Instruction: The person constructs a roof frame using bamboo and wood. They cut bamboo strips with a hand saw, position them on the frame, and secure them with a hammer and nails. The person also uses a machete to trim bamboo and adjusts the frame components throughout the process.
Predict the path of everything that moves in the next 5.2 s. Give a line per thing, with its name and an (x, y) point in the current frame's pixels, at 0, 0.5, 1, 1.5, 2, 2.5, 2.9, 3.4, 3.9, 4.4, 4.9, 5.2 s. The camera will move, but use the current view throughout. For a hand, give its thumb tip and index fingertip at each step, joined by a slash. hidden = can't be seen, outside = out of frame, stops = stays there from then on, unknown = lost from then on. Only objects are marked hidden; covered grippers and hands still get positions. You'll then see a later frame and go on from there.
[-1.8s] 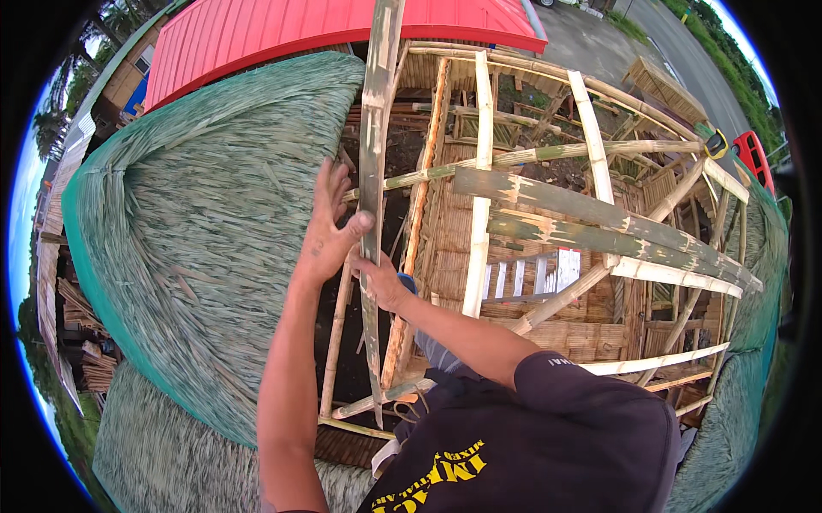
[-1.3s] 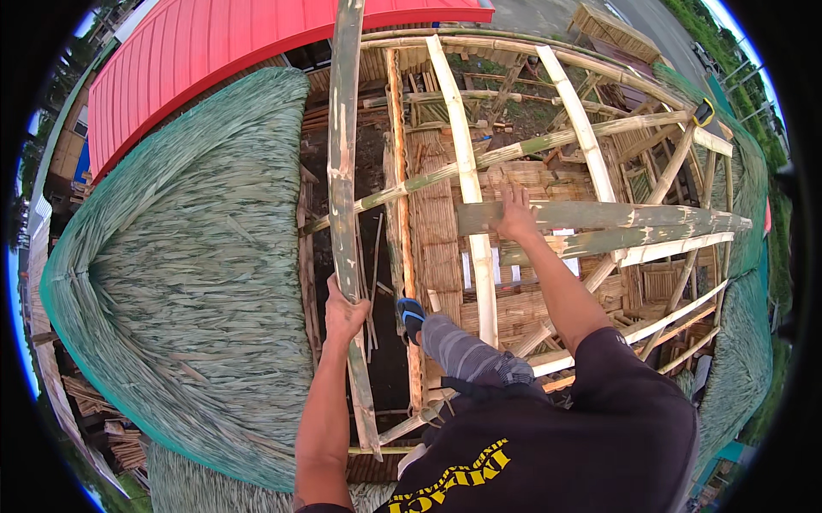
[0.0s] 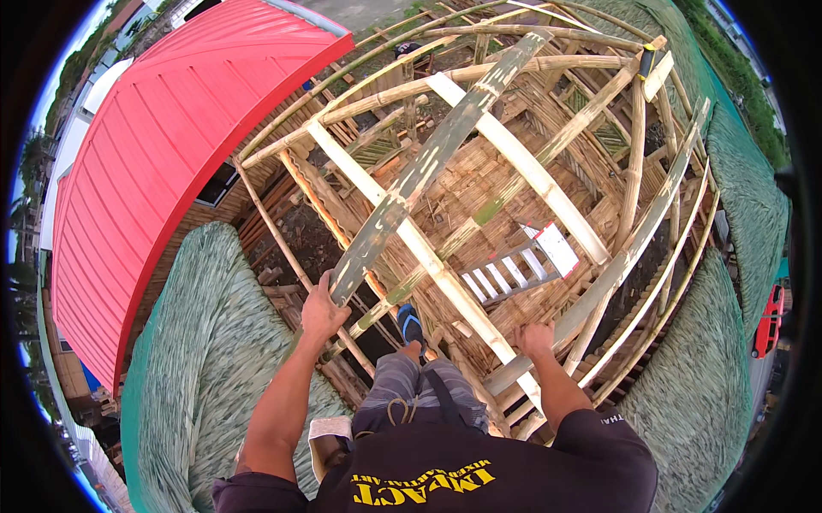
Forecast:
green mottled bamboo strip: (379, 227) (407, 182) (458, 125) (443, 115) (442, 146) (414, 157) (402, 190) (437, 232) (459, 259) (403, 252) stops
long split bamboo strip with pale inner face: (623, 263) (620, 231) (620, 231) (620, 231) (620, 231) (620, 231) (620, 231) (620, 231) (620, 231) (631, 242) (600, 192) (590, 154)
left hand: (345, 309)/(329, 271) (350, 255)/(338, 223) (383, 196)/(383, 170) (355, 170)/(364, 149) (328, 146)/(342, 126) (306, 120)/(324, 106) (321, 143)/(341, 132) (415, 217)/(430, 208) (473, 210)/(490, 205) (500, 168)/(530, 157) (486, 160)/(509, 143) (436, 107)/(454, 87)
right hand: (513, 324)/(525, 334) (507, 171)/(529, 152) (514, 173)/(527, 151) (517, 176)/(528, 155) (550, 171)/(554, 183) (509, 170)/(525, 206) (441, 216)/(446, 243) (476, 263)/(489, 294) (469, 271)/(493, 281) (538, 337)/(561, 335) (530, 246)/(542, 252) (519, 197)/(536, 205)

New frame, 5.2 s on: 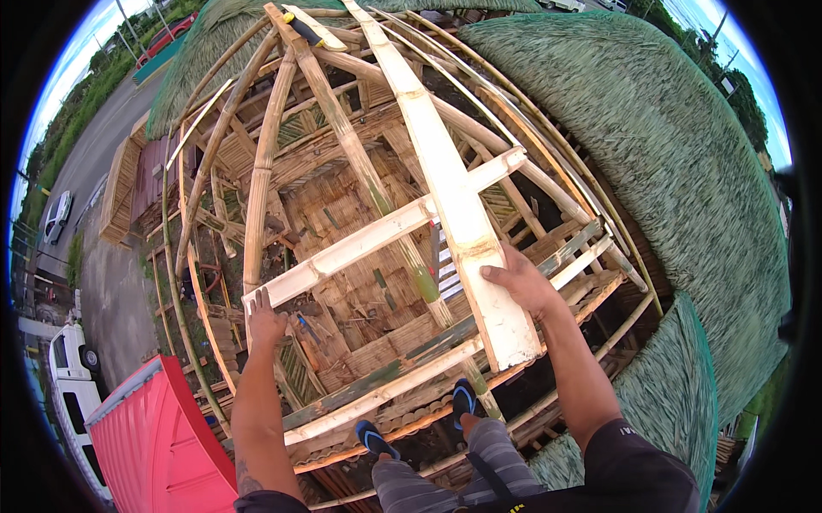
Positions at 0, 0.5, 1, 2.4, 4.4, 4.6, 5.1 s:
long split bamboo strip with pale inner face: (437, 154) (319, 232) (297, 277) (177, 381) (215, 444) (212, 442) (145, 428)
left hand: (287, 316)/(264, 286) (277, 326)/(248, 303) (271, 332)/(250, 310) (157, 369)/(173, 350) (179, 457)/(188, 425) (178, 459)/(180, 425) (165, 443)/(154, 409)
right hand: (478, 269)/(477, 244) (371, 280)/(387, 262) (361, 291)/(368, 290) (105, 405)/(115, 399) (273, 430)/(263, 415) (253, 415)/(252, 408) (205, 412)/(209, 411)

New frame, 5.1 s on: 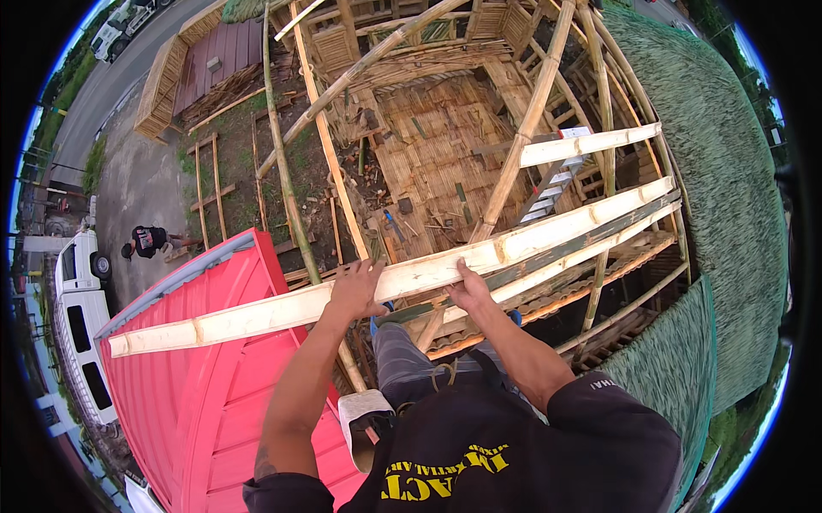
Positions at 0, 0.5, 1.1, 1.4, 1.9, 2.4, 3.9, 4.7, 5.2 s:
long split bamboo strip with pale inner face: (405, 278) (419, 199) (409, 195) (419, 170) (422, 140) (443, 117) (410, 49) (383, 38) (379, 41)
left hand: (383, 311)/(381, 259) (367, 235)/(373, 197) (356, 226)/(364, 187) (353, 198)/(364, 161) (350, 141)/(368, 115) (376, 91)/(401, 77) (415, 69)/(430, 54) (303, 98)/(303, 94) (338, 34)/(337, 40)
right hand: (460, 258)/(453, 259) (478, 196)/(508, 192) (487, 215)/(509, 217) (486, 217)/(509, 217) (484, 219)/(504, 224) (494, 201)/(514, 207) (427, 65)/(438, 68) (392, 48)/(400, 47) (379, 44)/(386, 45)

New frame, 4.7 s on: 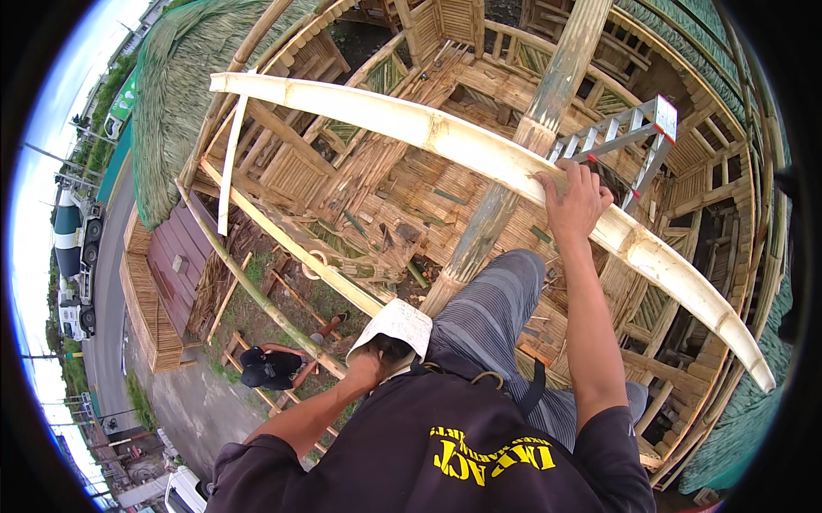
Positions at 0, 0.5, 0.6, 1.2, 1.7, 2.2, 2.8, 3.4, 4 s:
long split bamboo strip with pale inner face: (488, 154) (516, 175) (533, 185) (639, 256) (596, 265) (571, 290) (567, 318) (632, 362) (621, 363)
claw hammer with black grip: hidden (393, 237) (478, 181) (660, 226) (637, 262) (570, 258) (579, 298) (708, 424) (693, 452)
left hand: (388, 358)/(375, 344) (406, 226)/(408, 240) (486, 159)/(488, 171) (559, 233)/(592, 184) (438, 196)/(472, 160) (480, 248)/(506, 215) (497, 290)/(533, 260) (508, 277)/(546, 254) (491, 273)/(511, 229)
right hand: (542, 174)/(560, 164) (532, 188)/(544, 181) (532, 196)/(542, 189) (636, 225)/(640, 226) (625, 282)/(639, 261) (557, 277)/(568, 274) (568, 314)/(579, 306) (705, 414)/(702, 414) (687, 454)/(696, 450)

